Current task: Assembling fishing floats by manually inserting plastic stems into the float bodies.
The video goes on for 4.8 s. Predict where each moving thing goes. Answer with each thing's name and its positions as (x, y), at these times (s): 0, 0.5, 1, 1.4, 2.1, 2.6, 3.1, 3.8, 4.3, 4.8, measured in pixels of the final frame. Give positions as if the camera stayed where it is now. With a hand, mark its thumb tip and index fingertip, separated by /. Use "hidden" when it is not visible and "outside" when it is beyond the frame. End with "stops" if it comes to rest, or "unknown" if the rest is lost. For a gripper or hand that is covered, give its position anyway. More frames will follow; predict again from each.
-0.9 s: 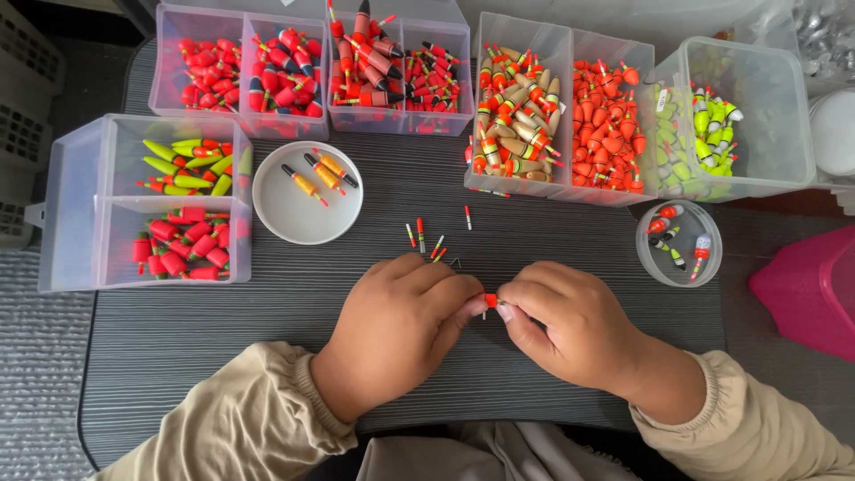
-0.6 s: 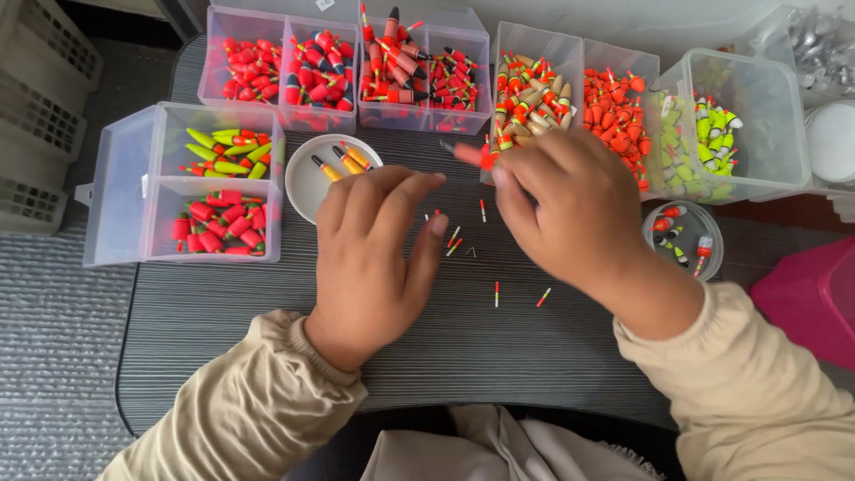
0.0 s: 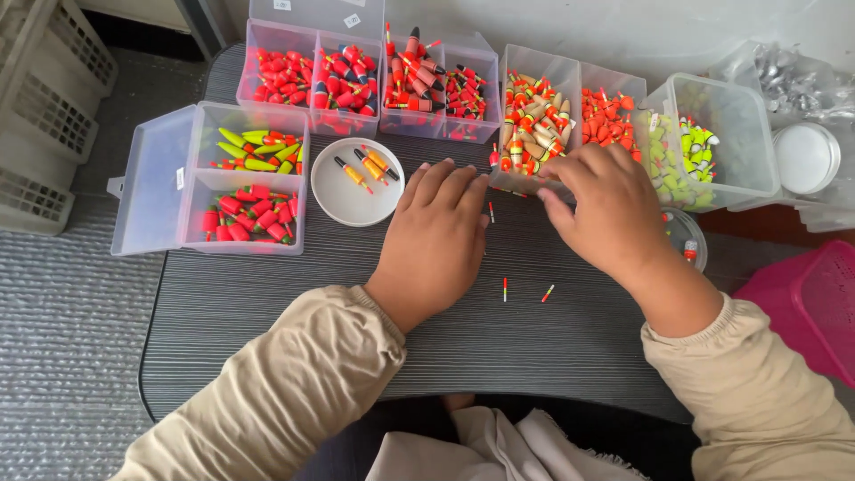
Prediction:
salmon float with red top and black tip: (458, 169) (433, 180) (422, 179) hidden hidden hidden hidden hidden hidden hidden
red float with dark band: (494, 156) (494, 156) hidden hidden hidden hidden hidden hidden (493, 199) (492, 214)
left hand: (481, 217)/(484, 181) (355, 159)/(375, 138) (322, 157)/(339, 152) (334, 157)/(344, 156) (349, 154)/(359, 158) (352, 155)/(362, 160) (353, 155)/(363, 162) (364, 152)/(370, 168) (469, 196)/(472, 207) (477, 209)/(476, 217)
right hand: (550, 193)/(550, 173) (546, 186)/(545, 172) (425, 170)/(452, 183) (449, 150)/(467, 138) (477, 160)/(489, 167) (473, 164)/(489, 160) (478, 167)/(487, 160) (472, 161)/(478, 169) (502, 203)/(499, 184) (485, 214)/(490, 199)

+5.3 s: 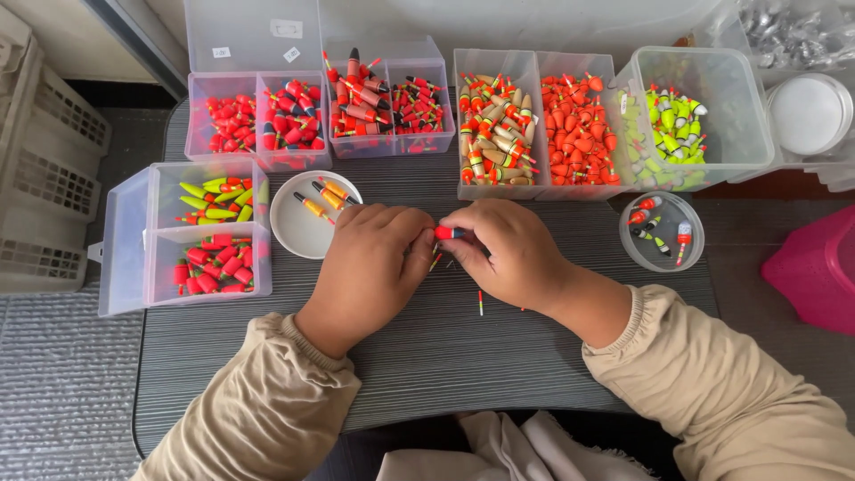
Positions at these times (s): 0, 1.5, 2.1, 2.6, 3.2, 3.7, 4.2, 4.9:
small round clear container of floats: (661, 231) (661, 231) (661, 231) (661, 231) (661, 231) (661, 231) (658, 228) (438, 260)
left hand: (429, 234)/(429, 237) (424, 225)/(421, 226) (329, 143)/(329, 120) (489, 249)/(435, 199) (531, 297)/(520, 237) (559, 350)/(557, 287) (581, 371)/(590, 299) (552, 307)/(553, 286)
right hand: (441, 238)/(442, 218) (454, 227)/(450, 212) (524, 199)/(519, 173) (526, 190)/(521, 164) (513, 190)/(509, 169) (507, 205)/(510, 188) (640, 242)/(698, 181) (434, 312)/(427, 235)

